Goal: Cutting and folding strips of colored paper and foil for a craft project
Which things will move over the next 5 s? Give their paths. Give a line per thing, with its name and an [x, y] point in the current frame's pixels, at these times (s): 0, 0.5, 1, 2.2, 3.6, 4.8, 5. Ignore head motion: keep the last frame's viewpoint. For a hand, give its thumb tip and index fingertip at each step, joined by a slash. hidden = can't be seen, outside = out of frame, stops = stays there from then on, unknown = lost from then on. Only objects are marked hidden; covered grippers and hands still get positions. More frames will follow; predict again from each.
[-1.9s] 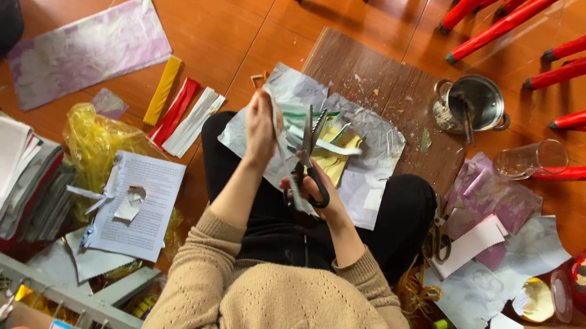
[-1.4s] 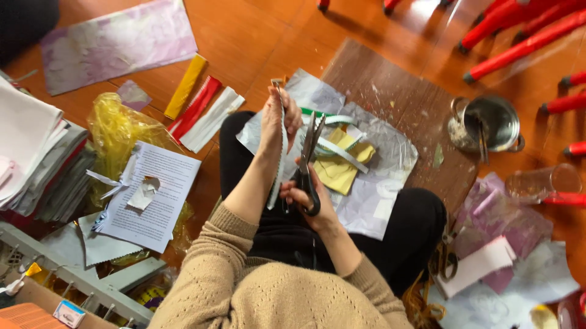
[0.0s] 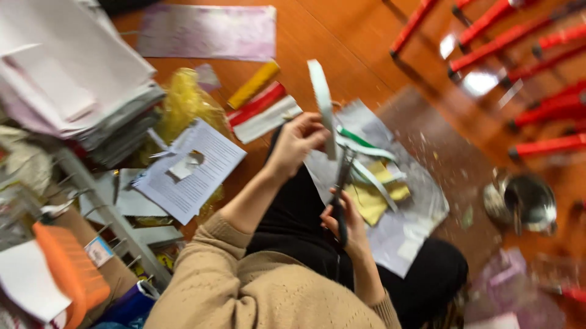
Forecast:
black-handled pinking shears: [340, 190] [328, 197] [332, 196] [330, 196] [339, 195] [330, 191] [329, 189]
pale blue zigzag-edged paper strip: [323, 108] [323, 120] [327, 120] [330, 132] [339, 162] [325, 180] [324, 181]
left hand: [331, 136]/[329, 121] [326, 144]/[326, 129] [331, 145]/[328, 128] [337, 135]/[333, 132] [342, 156]/[338, 169] [337, 129]/[332, 143] [340, 132]/[338, 138]
right hand: [323, 216]/[335, 189] [311, 223]/[329, 186] [311, 222]/[331, 187] [309, 219]/[326, 191] [319, 208]/[334, 177] [308, 211]/[327, 183] [311, 210]/[327, 184]

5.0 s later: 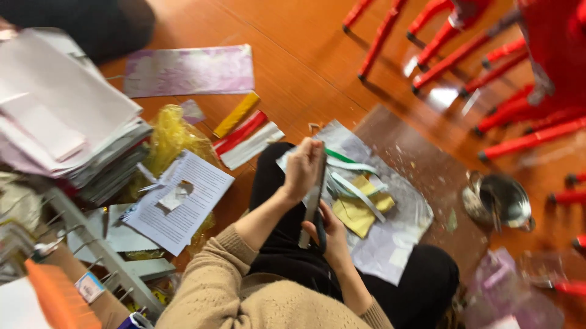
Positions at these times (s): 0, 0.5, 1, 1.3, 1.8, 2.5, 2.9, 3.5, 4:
black-handled pinking shears: [318, 201] [326, 199] [323, 170] [325, 89] [308, 108] [451, 209] [450, 223] stops
pale blue zigzag-edged paper strip: [312, 194] [320, 200] [316, 172] [318, 94] [298, 126] [284, 120] [364, 181] [349, 190] [339, 195]
left hand: [321, 146]/[320, 152] [327, 157]/[324, 167] [318, 124]/[321, 135] [322, 68]/[320, 70] [300, 98]/[298, 102] [295, 108]/[299, 103] [371, 170]/[371, 172] [366, 169]/[362, 162] [355, 172]/[356, 164]
right hand: [303, 223]/[316, 197] [308, 215]/[318, 190] [304, 185]/[320, 162] [306, 108]/[321, 86] [295, 114]/[302, 103] [439, 219]/[446, 213] [396, 189]/[398, 175] [374, 202]/[369, 207] [377, 192]/[381, 194]

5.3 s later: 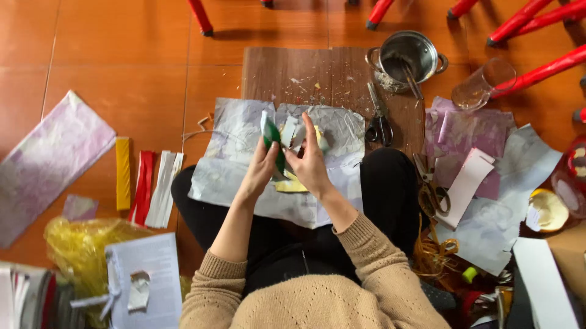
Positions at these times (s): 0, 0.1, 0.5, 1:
pale blue zigzag-edged paper strip: [275, 151] [281, 163] [268, 180] [240, 190]
bunch of green and white paper strips: [273, 143] [278, 164] [265, 186] [233, 195]
left hand: [276, 144]/[278, 136] [286, 151]/[272, 139] [291, 187]/[268, 156] [230, 226]/[227, 199]
right hand: [284, 149]/[303, 110] [282, 157]/[295, 117] [254, 178]/[268, 138] [248, 172]/[266, 133]

